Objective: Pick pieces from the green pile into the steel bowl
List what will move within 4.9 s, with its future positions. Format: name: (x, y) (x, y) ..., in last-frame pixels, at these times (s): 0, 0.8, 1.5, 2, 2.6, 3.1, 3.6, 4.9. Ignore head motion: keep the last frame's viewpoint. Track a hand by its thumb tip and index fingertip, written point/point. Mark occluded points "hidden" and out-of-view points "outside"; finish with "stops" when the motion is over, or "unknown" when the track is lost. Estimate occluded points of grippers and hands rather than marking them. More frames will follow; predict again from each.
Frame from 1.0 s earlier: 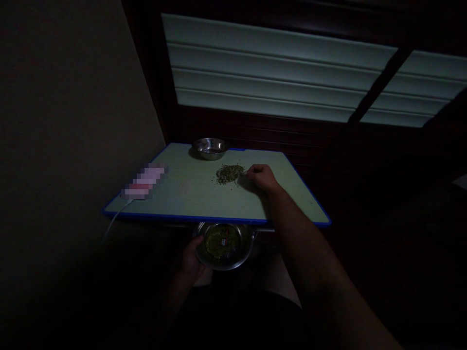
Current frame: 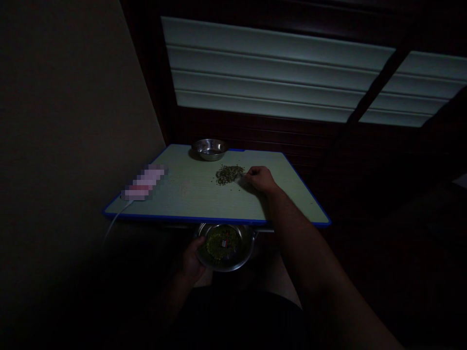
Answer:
clear plastic scraper: (242, 179) (239, 175) (243, 177) (240, 180) (238, 179) (232, 186) (228, 199) (242, 173)
right hand: (247, 177)/(247, 179) (244, 174)/(244, 176) (247, 174)/(246, 176) (245, 175)/(246, 178) (243, 178)/(244, 180) (237, 186)/(240, 185) (231, 201)/(238, 199) (246, 174)/(247, 171)

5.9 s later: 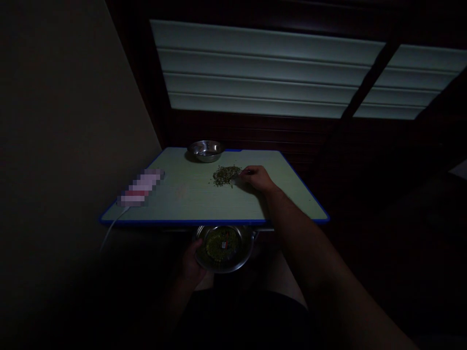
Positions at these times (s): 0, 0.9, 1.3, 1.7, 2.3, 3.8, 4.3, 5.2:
clear plastic scraper: (236, 178) (237, 182) (240, 183) (238, 181) (237, 180) (246, 178) (249, 180) (224, 200)
right hand: (241, 178)/(241, 177) (244, 183)/(244, 182) (245, 184)/(245, 183) (245, 180)/(245, 181) (244, 179)/(244, 180) (250, 174)/(250, 176) (256, 182)/(256, 182) (229, 204)/(233, 203)

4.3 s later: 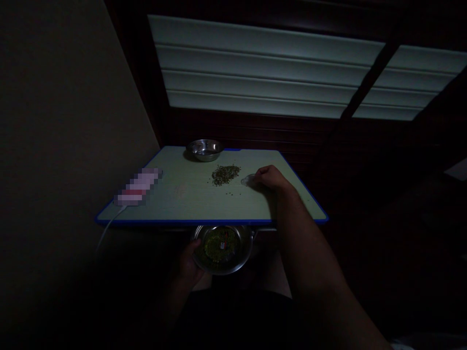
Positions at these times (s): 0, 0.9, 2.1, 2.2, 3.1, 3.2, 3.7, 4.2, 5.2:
clear plastic scraper: (248, 180) (222, 200) (211, 210) (211, 210) (239, 173) (237, 175) (234, 176) (231, 180) (238, 181)
right hand: (255, 181)/(255, 181) (228, 204)/(231, 203) (222, 213)/(220, 208) (219, 213)/(218, 209) (242, 176)/(243, 174) (243, 176)/(243, 174) (241, 178)/(238, 177) (236, 181)/(235, 182) (244, 182)/(244, 181)

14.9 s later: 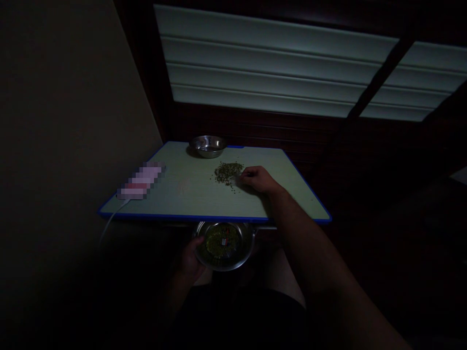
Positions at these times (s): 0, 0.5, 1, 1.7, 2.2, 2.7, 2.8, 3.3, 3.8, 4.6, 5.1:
clear plastic scraper: (236, 180) (235, 181) (231, 187) (223, 204) (215, 211) (221, 177) (233, 174) (238, 174) (235, 176) stops
right hand: (240, 181)/(241, 182) (240, 182)/(242, 182) (238, 186)/(241, 188) (229, 207)/(232, 206) (224, 213)/(228, 213) (232, 182)/(236, 180) (237, 175)/(241, 173) (242, 177)/(242, 177) (242, 178)/(243, 177) (241, 180)/(242, 180) (241, 182)/(241, 181)

